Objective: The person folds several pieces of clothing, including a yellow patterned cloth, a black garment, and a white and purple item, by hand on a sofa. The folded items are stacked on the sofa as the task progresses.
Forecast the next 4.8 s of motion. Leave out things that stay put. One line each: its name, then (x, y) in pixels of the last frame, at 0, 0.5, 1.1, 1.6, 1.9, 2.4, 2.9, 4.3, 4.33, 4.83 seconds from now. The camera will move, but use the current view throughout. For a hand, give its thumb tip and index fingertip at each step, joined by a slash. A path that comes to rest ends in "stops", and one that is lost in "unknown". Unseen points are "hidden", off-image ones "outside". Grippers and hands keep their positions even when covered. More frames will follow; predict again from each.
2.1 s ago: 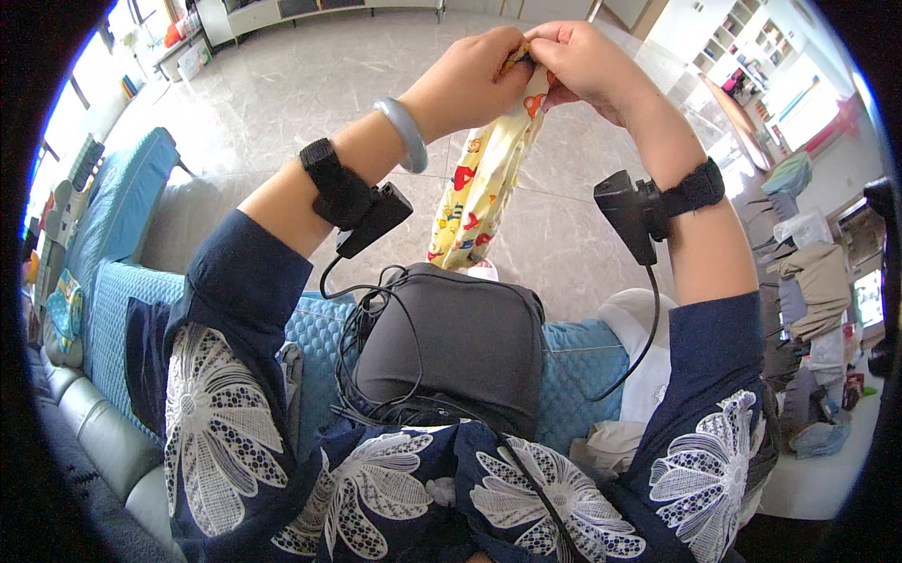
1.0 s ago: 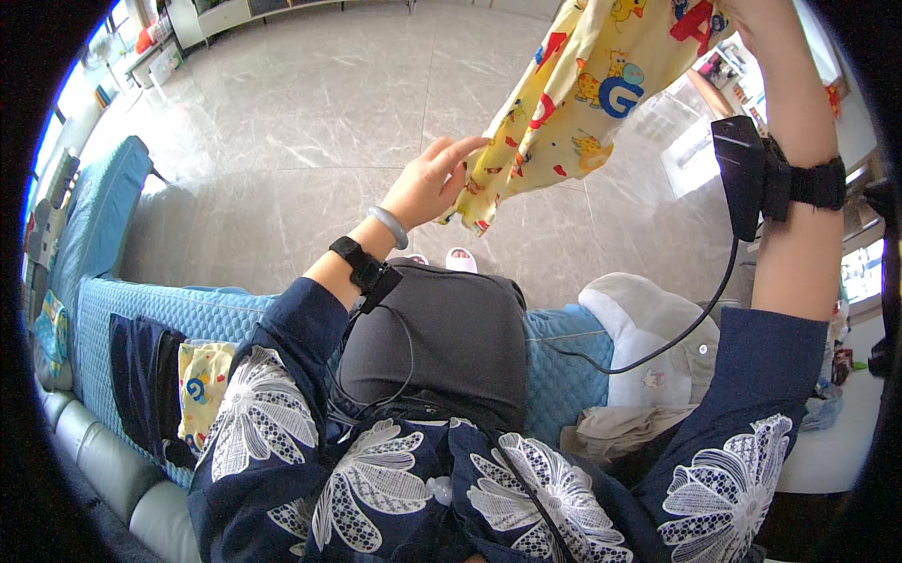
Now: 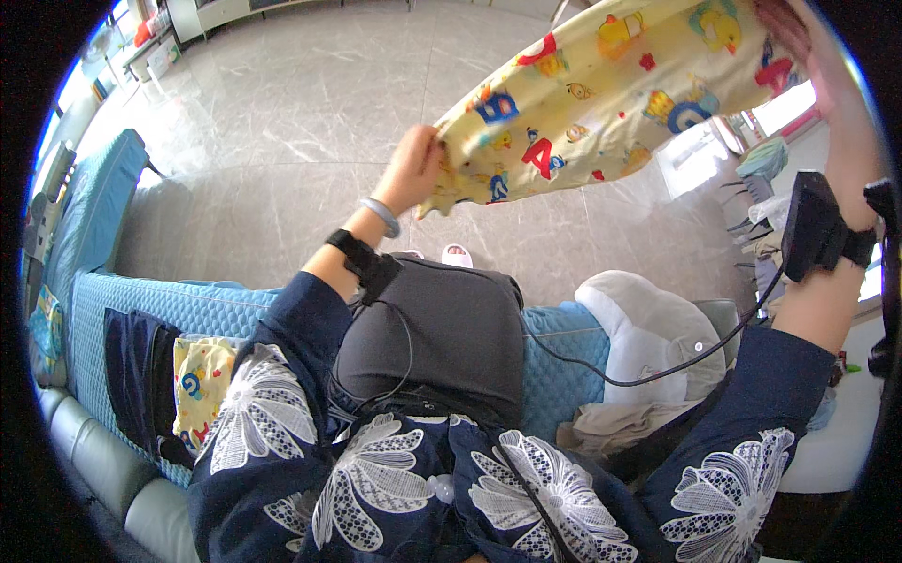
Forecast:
yellow cartoon-print pants: (599, 106) (502, 151) (441, 305) (440, 331) (445, 328) (498, 339) (457, 301) (211, 399) stops
left hand: (432, 151)/(433, 142) (331, 155)/(331, 135) (283, 309)/(290, 292) (277, 330)/(282, 314) (301, 300)/(296, 287) (465, 353)/(471, 343) (448, 374)/(460, 361) (209, 440)/(200, 436) (213, 442)/(203, 441) (160, 374)/(145, 372)
right hand: (790, 12)/(773, 3) (737, 135)/(714, 132) (621, 348)/(623, 339) (599, 382)/(603, 370) (597, 379)/(601, 367) (602, 375)/(606, 361) (468, 346)/(464, 311) (523, 267)/(517, 265) (522, 268)/(516, 266) (566, 314)/(564, 312)

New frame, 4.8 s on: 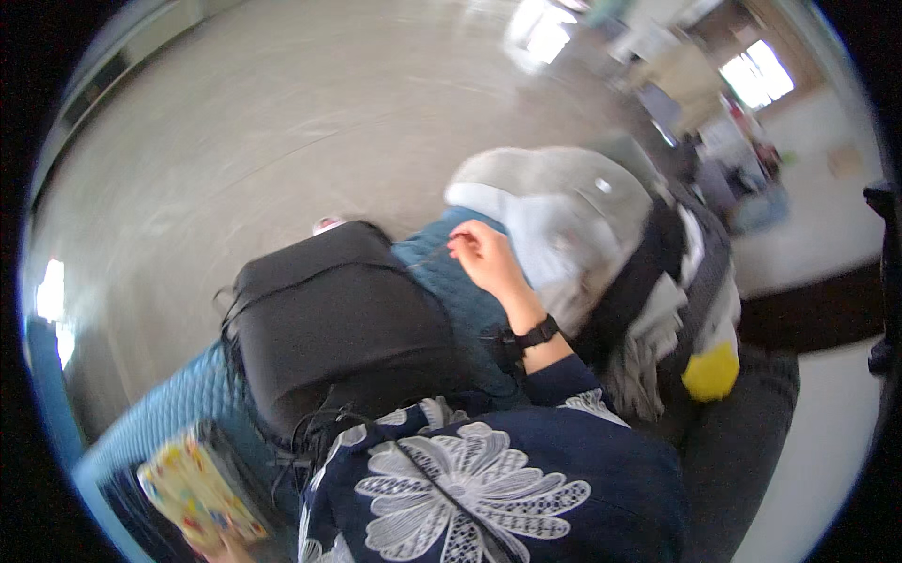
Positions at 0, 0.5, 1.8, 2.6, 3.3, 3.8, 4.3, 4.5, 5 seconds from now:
yellow cartoon-print pants: (197, 490) (171, 508) stops
black garment: (637, 274) (637, 274) (618, 353) (280, 229) (181, 151) (206, 89) (178, 180) (189, 211) (148, 237)
left hand: (158, 497)/(148, 503) (70, 311)/(57, 279) (275, 339)/(288, 307) (236, 228)/(223, 170) (100, 88)/(106, 70) unknown
right hand: (456, 238)/(455, 237) (664, 323)/(668, 323) (583, 354)/(585, 346) (249, 139)/(237, 88) outside outside (397, 38)/(360, 43) (405, 44)/(380, 56) (352, 93)/(368, 73)

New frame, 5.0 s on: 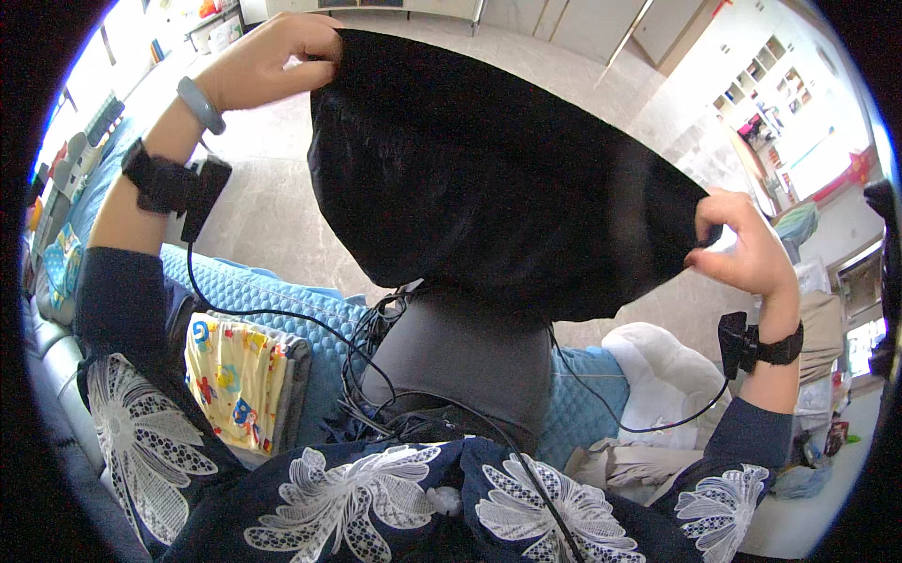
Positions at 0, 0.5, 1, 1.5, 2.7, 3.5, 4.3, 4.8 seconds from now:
black garment: (493, 183) (504, 154) (527, 137) (569, 136) (608, 98) (568, 141) (464, 343) (465, 339)
left hand: (315, 79)/(326, 59) outside (584, 38)/(575, 13) (530, 104)/(528, 94) (583, 173)/(507, 130) (420, 104)/(425, 85) (342, 362)/(355, 348) (332, 359)/(345, 334)
right hand: (701, 246)/(713, 240) (678, 116)/(679, 111) (583, 45)/(561, 20) outside outside (751, 122)/(740, 113) (578, 419)/(589, 421) (473, 348)/(483, 317)

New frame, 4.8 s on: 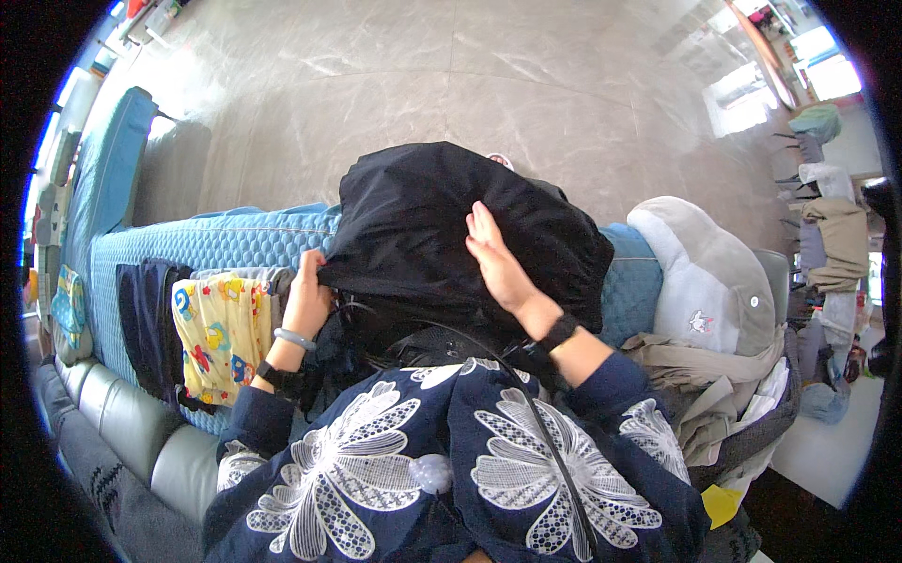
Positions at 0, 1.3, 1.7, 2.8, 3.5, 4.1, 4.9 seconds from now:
black garment: (458, 232) (539, 249) (537, 262) (539, 253) (528, 249) (541, 247) (526, 257)
left hand: (316, 288)/(322, 258) (470, 308)/(498, 275) (480, 317)/(509, 289) (516, 246)/(518, 225) (496, 239)/(478, 204) (494, 243)/(479, 205) (482, 219)/(477, 186)
right hand: (468, 243)/(476, 203) (559, 378)/(547, 347) (503, 179)/(508, 158) (583, 287)/(581, 279) (595, 256)/(605, 241) (605, 157)/(597, 172) (559, 202)/(565, 202)

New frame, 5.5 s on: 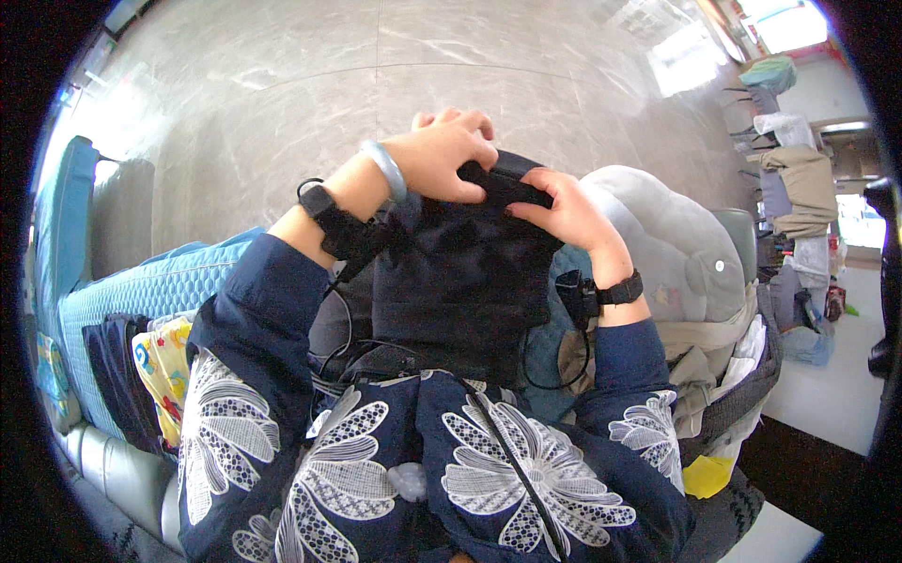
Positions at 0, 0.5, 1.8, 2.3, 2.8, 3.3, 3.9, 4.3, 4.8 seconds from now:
black garment: (465, 260) (466, 249) (586, 87) (540, 93) (434, 278) (397, 263) (390, 242) (379, 242) (375, 246)
left hand: (476, 196)/(479, 174) (468, 166)/(469, 151) outside outside (413, 381)/(422, 370) (398, 335)/(406, 320) (358, 336)/(359, 318) (354, 338)/(358, 320) (308, 267)/(327, 246)
right hand: (512, 211)/(518, 193) (527, 193)/(524, 186) (772, 37)/(778, 28) outside (525, 410)/(547, 387) (393, 226)/(398, 198) (501, 287)/(508, 244) (461, 176)/(455, 183) (458, 201)/(446, 195)

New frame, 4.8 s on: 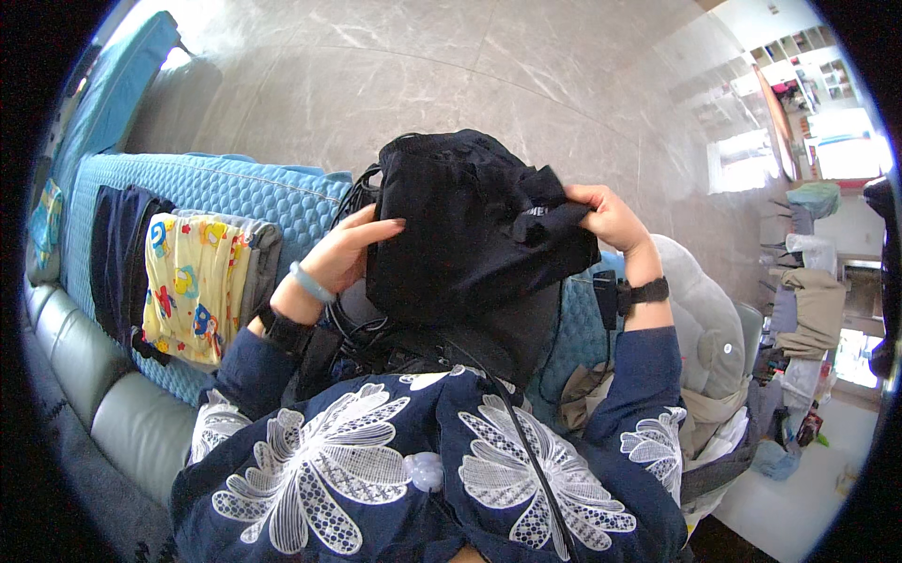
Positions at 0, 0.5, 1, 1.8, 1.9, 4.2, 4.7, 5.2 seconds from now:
black garment: (465, 225) (459, 216) (461, 219) (465, 213) (484, 222) hidden hidden hidden
white and purple garment with yellow trim: hidden hidden hidden hidden hidden (681, 450) (715, 453) hidden
left hand: (387, 216)/(412, 205) (376, 215)/(381, 205) (380, 154)/(375, 151) (428, 177)/(405, 175) (442, 181)/(429, 182) (427, 40)/(434, 37) (432, 46)/(432, 50) (524, 122)/(558, 92)
right hand: (562, 215)/(551, 204) (550, 179)/(534, 195) (557, 208)/(577, 226) (555, 195)/(573, 210) (580, 208)/(586, 218) (655, 478)/(653, 493) (749, 552)/(753, 543) unknown

